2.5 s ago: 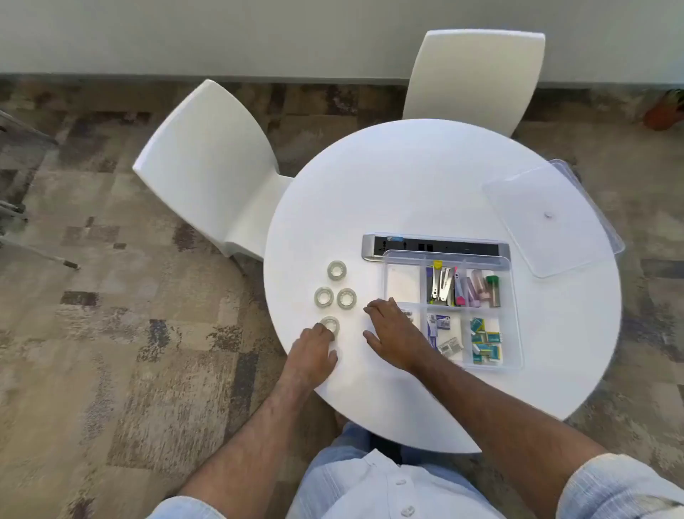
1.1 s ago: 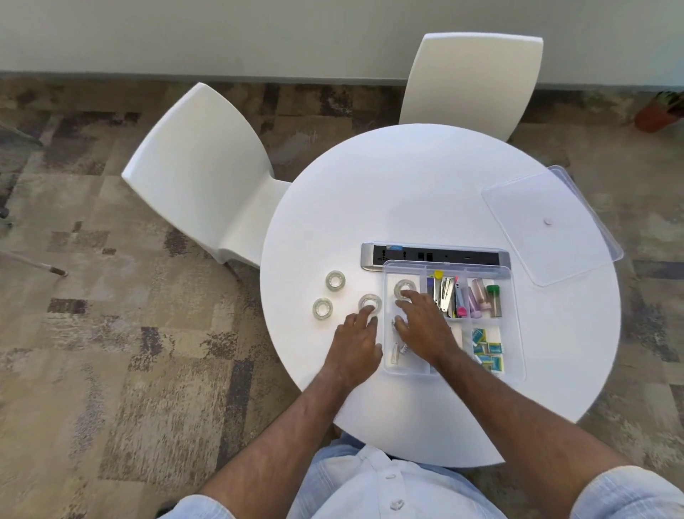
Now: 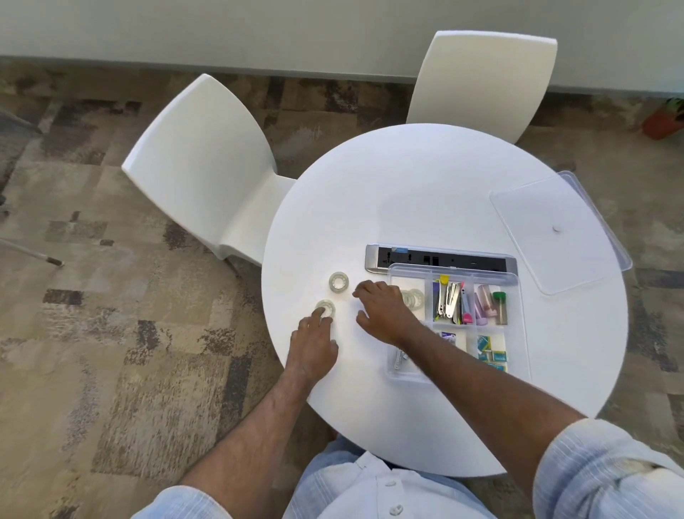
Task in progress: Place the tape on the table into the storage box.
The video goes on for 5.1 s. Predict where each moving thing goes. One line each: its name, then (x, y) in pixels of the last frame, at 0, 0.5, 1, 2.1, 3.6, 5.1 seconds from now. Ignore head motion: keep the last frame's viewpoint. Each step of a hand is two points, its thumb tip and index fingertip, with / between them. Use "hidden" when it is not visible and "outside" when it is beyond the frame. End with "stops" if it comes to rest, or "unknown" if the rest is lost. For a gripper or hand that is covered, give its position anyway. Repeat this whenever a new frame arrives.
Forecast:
clear tape roll: (339, 282) (336, 283) (340, 295) (418, 301) (409, 303) (415, 308)
clear tape roll: (325, 309) (322, 317) (322, 329) (400, 302) stops
left hand: (332, 341)/(328, 319) (324, 343)/(323, 335) (317, 354)/(321, 347) (390, 341)/(393, 316) (358, 323)/(338, 294) (354, 322)/(337, 293)
right hand: (362, 312)/(357, 297) (338, 316)/(341, 296) (343, 326)/(348, 318) (422, 322)/(421, 322) (402, 309)/(406, 297) (417, 311)/(413, 300)

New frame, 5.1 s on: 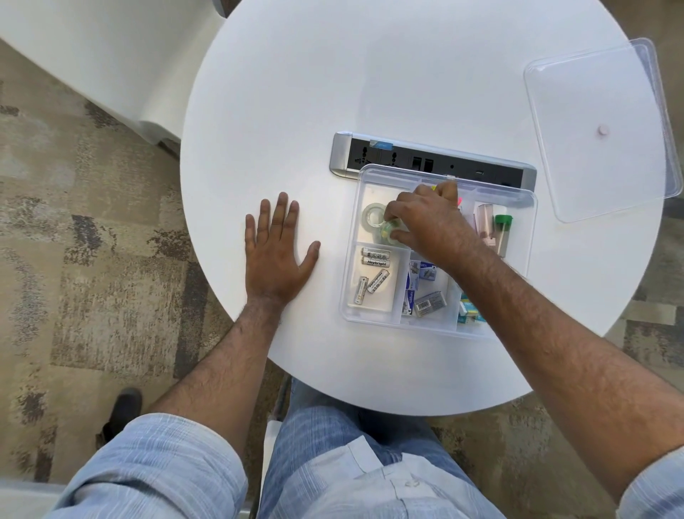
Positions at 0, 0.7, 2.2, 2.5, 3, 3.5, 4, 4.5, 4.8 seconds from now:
clear tape roll: (391, 230) (371, 228) stops
clear tape roll: (375, 216) (376, 195) (375, 196) (375, 196) (375, 196) (376, 195) (393, 199) (388, 206) (376, 201)
right hand: (394, 235)/(391, 219) (372, 226)/(375, 214) (371, 221)/(377, 215) (370, 220)/(378, 218) (369, 222)/(379, 216) (390, 208)/(384, 194) (401, 210)/(407, 210) (399, 226)/(401, 222) (395, 222)/(389, 214)

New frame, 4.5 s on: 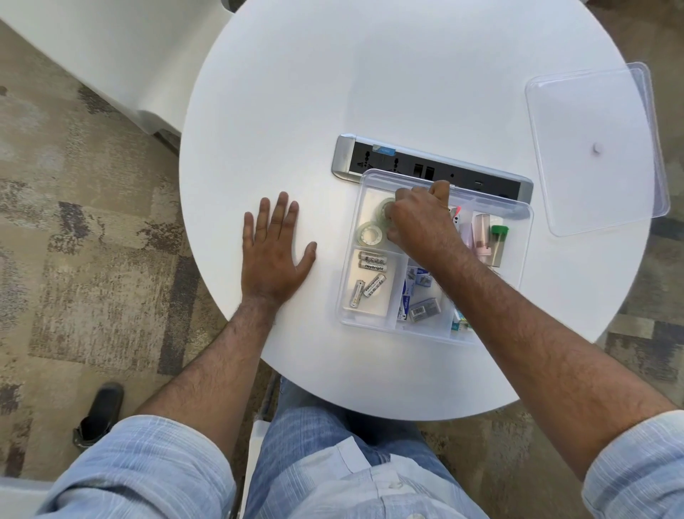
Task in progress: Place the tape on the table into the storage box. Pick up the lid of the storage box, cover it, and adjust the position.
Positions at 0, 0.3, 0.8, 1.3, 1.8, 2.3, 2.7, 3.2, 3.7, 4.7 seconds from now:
clear plastic box lid: (597, 149) (597, 149) (597, 149) (597, 149) (597, 149) (597, 149) (597, 149) (597, 149) (596, 154) (622, 140)
left hand: (306, 242)/(286, 202) (305, 241)/(287, 202) (306, 242)/(287, 202) (306, 241)/(287, 202) (306, 243)/(288, 202) (304, 239)/(291, 202) (343, 174)/(336, 136) (514, 116)/(511, 74) (564, 104)/(551, 72) (568, 55)/(584, 54)
right hand: (398, 231)/(400, 228) (394, 227)/(388, 219) (394, 226)/(391, 219) (399, 224)/(386, 198) (403, 219)/(395, 205) (427, 241)/(436, 224) (499, 236)/(510, 218) (577, 244)/(586, 235) (590, 240)/(597, 240) (625, 240)/(626, 238)

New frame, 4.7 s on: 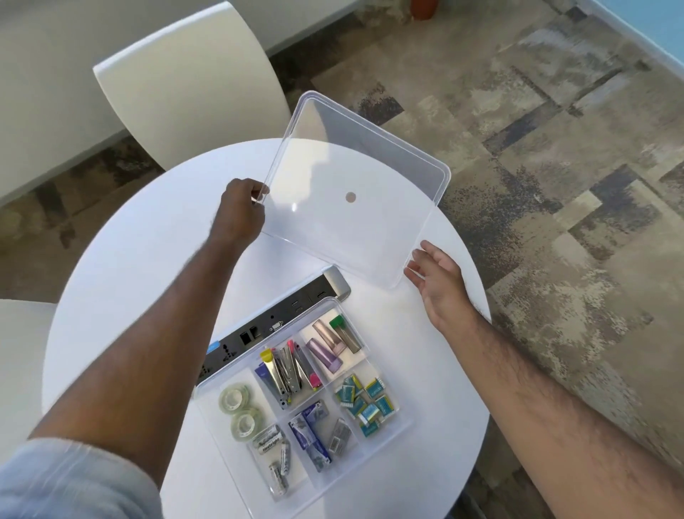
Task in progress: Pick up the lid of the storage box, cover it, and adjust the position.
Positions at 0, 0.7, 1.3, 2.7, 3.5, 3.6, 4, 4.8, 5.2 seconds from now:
clear plastic box lid: (351, 195) (292, 267) (300, 397) (305, 401) (306, 398) (307, 398) (308, 391) (305, 399) (306, 398)
left hand: (249, 205)/(262, 192) (158, 319)/(163, 308) (176, 415)/(161, 399) (209, 440)/(190, 403) (211, 425)/(196, 398) (208, 418)/(196, 398) (196, 391)/(201, 390) (210, 449)/(217, 435) (218, 463)/(225, 446)
right hand: (411, 258)/(419, 246) (405, 276)/(379, 290) (370, 364)/(367, 329) (373, 369)/(366, 343) (363, 362)/(363, 336) (347, 339)/(350, 313) (334, 298)/(340, 307) (372, 353)/(366, 350) (378, 364)/(372, 361)

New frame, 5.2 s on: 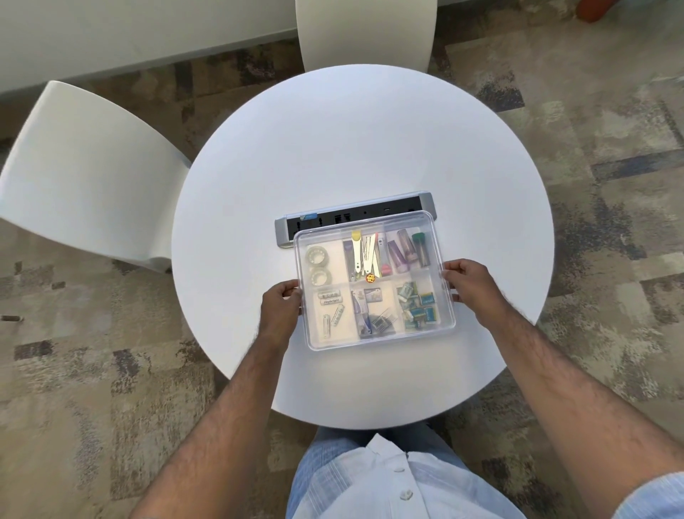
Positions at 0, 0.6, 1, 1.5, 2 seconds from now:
left hand: (296, 292)/(301, 286) (309, 348)/(307, 323) (312, 337)/(296, 304) (356, 237)/(357, 208) (359, 244)/(354, 215)
right hand: (444, 273)/(439, 271) (452, 324)/(452, 317) (446, 323)/(455, 295) (382, 366)/(365, 333) (392, 365)/(369, 336)

